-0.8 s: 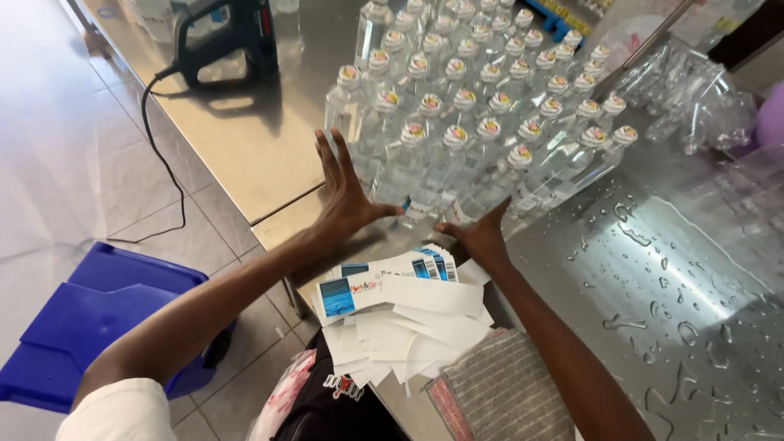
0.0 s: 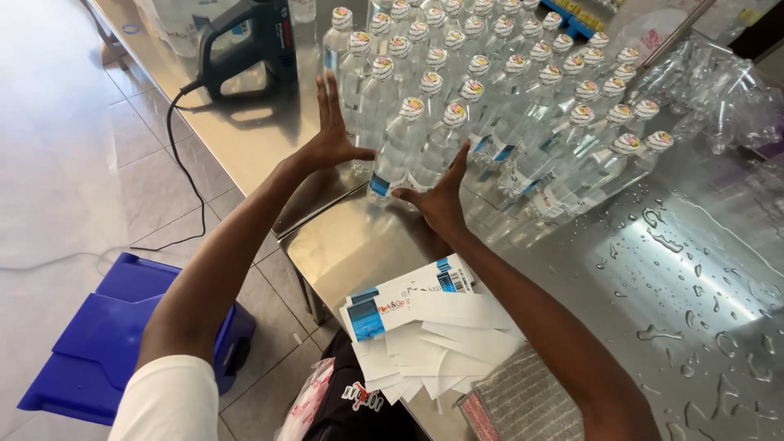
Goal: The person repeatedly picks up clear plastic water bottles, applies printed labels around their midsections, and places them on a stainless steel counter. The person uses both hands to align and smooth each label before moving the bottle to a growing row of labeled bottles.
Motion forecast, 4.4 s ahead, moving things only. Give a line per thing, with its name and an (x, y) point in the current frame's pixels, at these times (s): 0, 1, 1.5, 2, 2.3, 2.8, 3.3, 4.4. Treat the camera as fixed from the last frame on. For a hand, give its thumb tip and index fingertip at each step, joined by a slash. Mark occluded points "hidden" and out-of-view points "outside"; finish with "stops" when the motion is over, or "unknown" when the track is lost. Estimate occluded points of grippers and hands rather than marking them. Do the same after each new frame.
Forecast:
group of labeled water bottles: (407, 123) (398, 84) (394, 75) (422, 62) (430, 77) (458, 176) stops
left hand: (383, 160)/(331, 78) (402, 174)/(340, 88) (391, 150)/(334, 72) (390, 123)/(334, 61) (389, 124)/(337, 63) (414, 129)/(344, 97) (592, 187)/(520, 173) (513, 363)/(545, 342)
right hand: (394, 194)/(470, 143) (386, 154)/(466, 105) (380, 137)/(458, 85) (385, 129)/(447, 82) (451, 225)/(467, 169) outside outside outside

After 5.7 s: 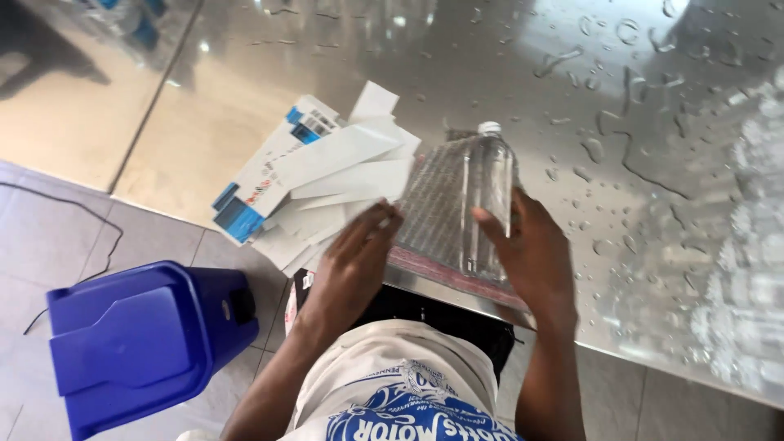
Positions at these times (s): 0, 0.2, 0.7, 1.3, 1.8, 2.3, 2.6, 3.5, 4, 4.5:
white label strip: (337, 153) (337, 153) (332, 175) (396, 206) (466, 288) (488, 276) (485, 284) (472, 292) (483, 273) (458, 283)
left hand: (386, 238)/(399, 217) (313, 183)/(315, 159) (319, 232)/(326, 196) (369, 254)/(370, 256) (454, 259)/(448, 214) (471, 263)/(473, 247) (476, 270)/(483, 259) (482, 286)/(474, 228) (460, 363)/(481, 290) (436, 297)/(480, 276)
right hand: (468, 209)/(505, 190) (519, 233)/(544, 206) (532, 256)/(541, 236) (502, 298)/(495, 260) (476, 275)/(502, 230) (483, 268)/(503, 242) (486, 270)/(497, 255) (516, 287)/(516, 284) (498, 315)/(499, 311) (472, 315)/(465, 300)

